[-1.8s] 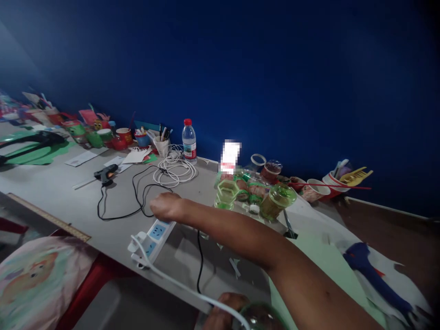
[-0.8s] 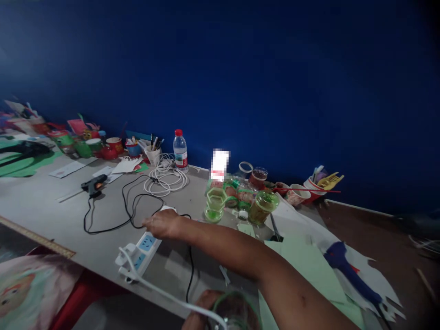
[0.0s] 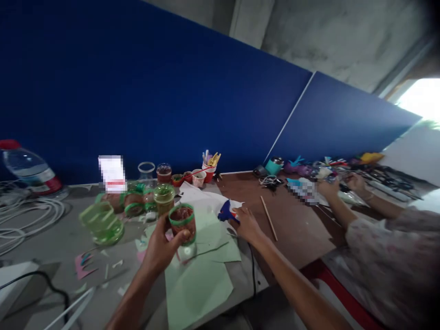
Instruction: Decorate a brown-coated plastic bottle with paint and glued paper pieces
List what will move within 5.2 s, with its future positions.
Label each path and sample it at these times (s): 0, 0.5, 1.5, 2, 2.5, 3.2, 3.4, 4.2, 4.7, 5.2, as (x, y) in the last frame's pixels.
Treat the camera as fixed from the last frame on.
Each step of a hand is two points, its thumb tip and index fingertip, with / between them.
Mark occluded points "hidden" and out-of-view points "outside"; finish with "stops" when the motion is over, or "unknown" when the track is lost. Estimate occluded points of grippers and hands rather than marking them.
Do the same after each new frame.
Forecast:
brown-coated cut bottle with green rims: (183, 227) (182, 212) (190, 218) (209, 213) (198, 216) (180, 220) (172, 223) stops
blue hot glue gun: (226, 213) (227, 212) (233, 209) (233, 208) (278, 187) (231, 194) (226, 197) (214, 215) (209, 223) (205, 230)
left hand: (187, 230)/(178, 213) (186, 215)/(179, 203) (188, 217)/(187, 210) (210, 205)/(209, 206) unknown
right hand: (230, 220)/(231, 211) (230, 221)/(232, 215) (237, 219)/(234, 208) (239, 216)/(235, 208) (280, 194)/(264, 191) (234, 206)/(222, 208) (228, 209)/(219, 211) (213, 228)/(207, 229) (208, 234)/(204, 234) (204, 241)/(204, 240)

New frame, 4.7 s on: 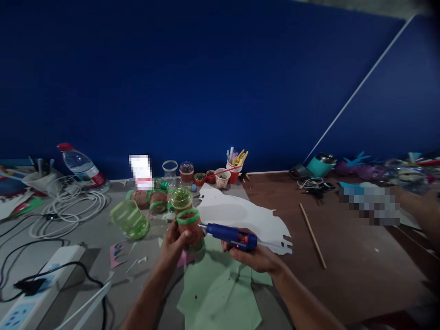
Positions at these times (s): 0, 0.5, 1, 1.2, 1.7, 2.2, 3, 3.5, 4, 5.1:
blue hot glue gun: (232, 237) (226, 244) (222, 246) (220, 245) (219, 246) (227, 231) (255, 222) (252, 230) (255, 236) (255, 236)
left hand: (190, 230)/(189, 222) (194, 232)/(186, 219) (193, 232)/(183, 217) (193, 231)/(183, 217) (194, 232)/(183, 218) (189, 229)/(183, 219) (181, 232)/(186, 222) (182, 231)/(186, 222) (177, 232)/(183, 218) (193, 239)/(194, 228)
right hand: (230, 250)/(225, 247) (224, 257)/(225, 255) (222, 257)/(227, 256) (221, 257)/(228, 255) (219, 255)/(228, 255) (223, 241)/(224, 241) (264, 230)/(259, 217) (263, 237)/(257, 222) (198, 245)/(195, 218) (198, 243)/(199, 217)

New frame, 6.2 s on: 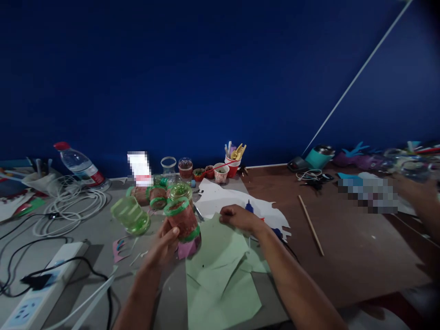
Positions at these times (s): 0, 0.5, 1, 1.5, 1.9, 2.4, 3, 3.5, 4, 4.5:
brown-coated cut bottle with green rims: (182, 219) (169, 211) (160, 208) (182, 217) (187, 220) (166, 214) (158, 208) (156, 207) (149, 209) (167, 211)
light green paper offcut: (217, 245) (220, 225) (220, 210) (210, 209) stops
left hand: (180, 226)/(183, 212) (165, 218)/(167, 206) (156, 216)/(158, 202) (183, 224)/(181, 212) (191, 231)/(186, 211) (172, 222)/(166, 207) (169, 214)/(159, 210) (166, 215)/(153, 210) (159, 211)/(147, 207) (163, 217)/(165, 210)
right hand: (220, 220)/(223, 223) (231, 200)/(235, 206) (237, 193)/(240, 186) (221, 205)/(217, 202) (221, 205)/(216, 204) (221, 206)/(217, 204) (221, 207)/(216, 205) (220, 207)/(216, 206) (219, 208)/(215, 206) (213, 214)/(208, 211)

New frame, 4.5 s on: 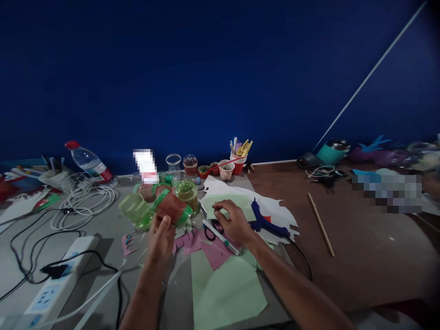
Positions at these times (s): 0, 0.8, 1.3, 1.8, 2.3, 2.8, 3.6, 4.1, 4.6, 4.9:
brown-coated cut bottle with green rims: (172, 208) (203, 230) (212, 217) (210, 217) (204, 222) (202, 224) (178, 213) (167, 208) (165, 208) (164, 208)
left hand: (168, 214)/(170, 207) (186, 232)/(194, 222) (194, 226)/(195, 206) (204, 231)/(205, 215) (188, 223)/(196, 218) (187, 222)/(193, 218) unknown
right hand: (218, 212)/(213, 208) (210, 224)/(202, 212) (206, 227)/(215, 193) (202, 231)/(212, 195) (214, 215)/(212, 207) (211, 221)/(207, 212) (215, 215)/(211, 208) stops

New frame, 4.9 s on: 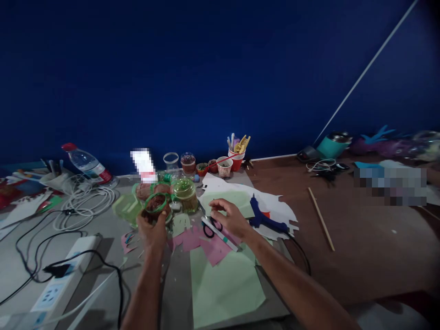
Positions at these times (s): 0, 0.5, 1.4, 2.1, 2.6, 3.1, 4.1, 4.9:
translucent green cut plastic bottle: (127, 208) (127, 208) (127, 208) (131, 212) (104, 217) (137, 223) (192, 231) (203, 235)
black-handled scissors: (209, 222) (209, 222) (209, 222) (209, 222) (209, 222) (210, 219) (230, 194) (220, 198)
left hand: (165, 211)/(152, 207) (166, 213)/(156, 205) (167, 214)/(144, 203) (134, 218)/(122, 211) (127, 222)/(106, 226) unknown
right hand: (212, 212)/(209, 206) (212, 213)/(209, 207) (211, 213)/(208, 207) (212, 212)/(208, 208) (214, 210)/(210, 206) (215, 221)/(216, 221) (230, 198)/(235, 203) (228, 211)/(222, 212)

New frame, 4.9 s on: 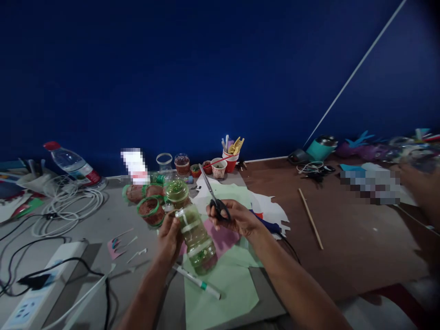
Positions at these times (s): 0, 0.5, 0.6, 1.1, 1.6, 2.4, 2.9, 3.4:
translucent green cut plastic bottle: (197, 238) (192, 238) (189, 237) (175, 232) (178, 230) stops
black-handled scissors: (215, 201) (215, 216) (208, 223) (197, 229) (196, 226) (193, 230) stops
left hand: (179, 217)/(181, 210) (182, 219)/(178, 212) (178, 218)/(173, 211) (163, 219)/(151, 212) (168, 219)/(159, 212) (170, 220)/(160, 210) (172, 222)/(164, 211) (173, 223)/(164, 212)
right hand: (223, 214)/(217, 214) (229, 226)/(220, 236) (224, 234)/(219, 240) (206, 238)/(211, 241) (204, 232)/(211, 235) (196, 239)/(203, 245) (193, 243)/(203, 245) (195, 243)/(205, 245)

